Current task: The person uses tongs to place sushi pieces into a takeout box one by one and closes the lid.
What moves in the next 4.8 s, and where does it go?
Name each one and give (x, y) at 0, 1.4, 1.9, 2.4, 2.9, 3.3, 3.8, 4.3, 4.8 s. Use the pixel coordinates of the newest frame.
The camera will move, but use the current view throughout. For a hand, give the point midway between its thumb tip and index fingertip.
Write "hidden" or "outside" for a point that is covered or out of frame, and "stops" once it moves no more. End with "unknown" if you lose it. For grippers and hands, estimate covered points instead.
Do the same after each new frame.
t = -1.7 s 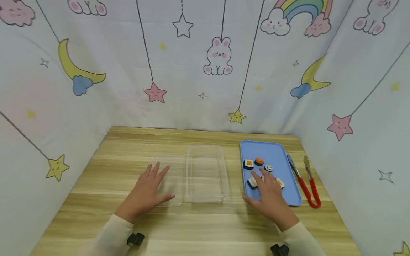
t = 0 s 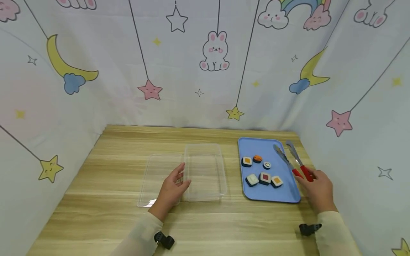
red-handled metal tongs: (297, 166) (281, 164) (258, 151) (219, 155) (213, 156) (213, 157) (235, 152) (286, 170) (290, 175)
orange roe-topped sushi: (258, 159) (258, 152) (234, 141) (198, 152) (194, 157) (196, 160) stops
right hand: (295, 171) (282, 169) (261, 156) (226, 156) (218, 159) (218, 159) (239, 155) (288, 174) (293, 181)

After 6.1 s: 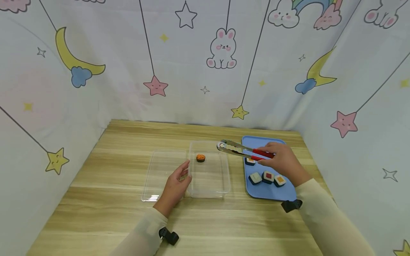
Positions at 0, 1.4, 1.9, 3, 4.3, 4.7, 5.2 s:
red-handled metal tongs: (248, 152) (217, 163) (225, 160) (275, 168) (255, 154) (235, 158) (227, 161)
small round white sushi: (221, 146) (197, 168) stops
square sushi with orange center: (250, 161) hidden hidden (250, 159) (226, 148) (209, 159) (206, 165)
right hand: (253, 156) (221, 162) (230, 161) (278, 172) (259, 158) (240, 160) (232, 161)

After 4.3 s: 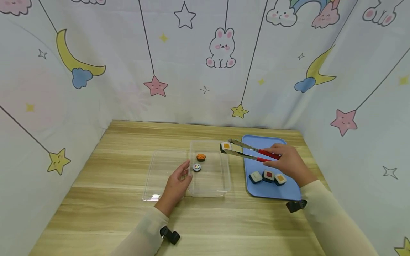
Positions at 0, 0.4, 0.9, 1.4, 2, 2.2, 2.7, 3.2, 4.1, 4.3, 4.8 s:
red-handled metal tongs: (254, 153) (235, 157) (227, 160) (232, 157) (279, 162) (290, 175) (296, 184) (294, 180) (261, 158) (243, 159) (222, 170)
square sushi with orange center: (226, 147) (209, 158) (206, 164) stops
square sushi with red center: (268, 176) (268, 176) (268, 176) (268, 176) (268, 176) (268, 176) (269, 176) (267, 172) (232, 153) (215, 158) (199, 177)
right hand: (258, 157) (240, 159) (232, 160) (235, 158) (281, 166) (292, 178) (298, 188) (297, 185) (265, 162) (248, 162) (226, 170)

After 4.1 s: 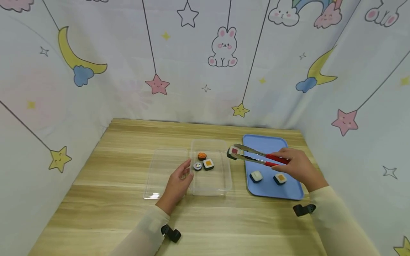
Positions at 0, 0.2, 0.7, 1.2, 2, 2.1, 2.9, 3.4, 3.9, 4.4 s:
red-handled metal tongs: (262, 158) (244, 159) (223, 169) (224, 168) (291, 177) (297, 182) (302, 188) (288, 169) (250, 161) (235, 166)
square sushi with red center: (233, 152) (216, 157) (200, 176) stops
square sushi with orange center: (280, 178) (280, 178) (280, 178) (280, 178) (280, 178) (280, 178) (279, 175) (264, 157) (226, 157) (212, 168)
right hand: (266, 161) (249, 162) (228, 169) (229, 167) (293, 180) (299, 185) (306, 192) (291, 172) (255, 163) (239, 166)

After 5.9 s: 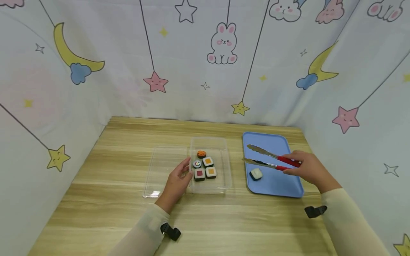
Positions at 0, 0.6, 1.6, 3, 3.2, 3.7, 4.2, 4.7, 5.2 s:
red-handled metal tongs: (274, 161) (282, 183) (276, 164) (229, 147) (228, 147) (257, 142) (307, 165) (304, 174) (301, 172)
square sushi with pale center: (256, 174) (256, 174) (249, 154) (212, 151) stops
right hand: (276, 164) (284, 187) (279, 167) (234, 148) (234, 147) (260, 147) (302, 170) (299, 178) (296, 176)

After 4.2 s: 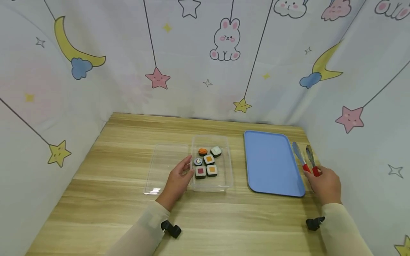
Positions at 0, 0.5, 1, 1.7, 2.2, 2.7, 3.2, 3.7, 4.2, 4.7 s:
red-handled metal tongs: (309, 164) (306, 173) stops
clear plastic box lid: (168, 169) (168, 169) (168, 169) (168, 169) (168, 169) (168, 169) (168, 169) (165, 166) (169, 155) (191, 149)
left hand: (190, 162) (190, 162) (189, 162) (171, 153) (154, 155) (152, 156) (151, 157) (145, 151) (145, 145) (168, 141)
right hand: (304, 169) (300, 177) (297, 175) (266, 151) (176, 159) (166, 167) (166, 169) (164, 167) (180, 151) (209, 141)

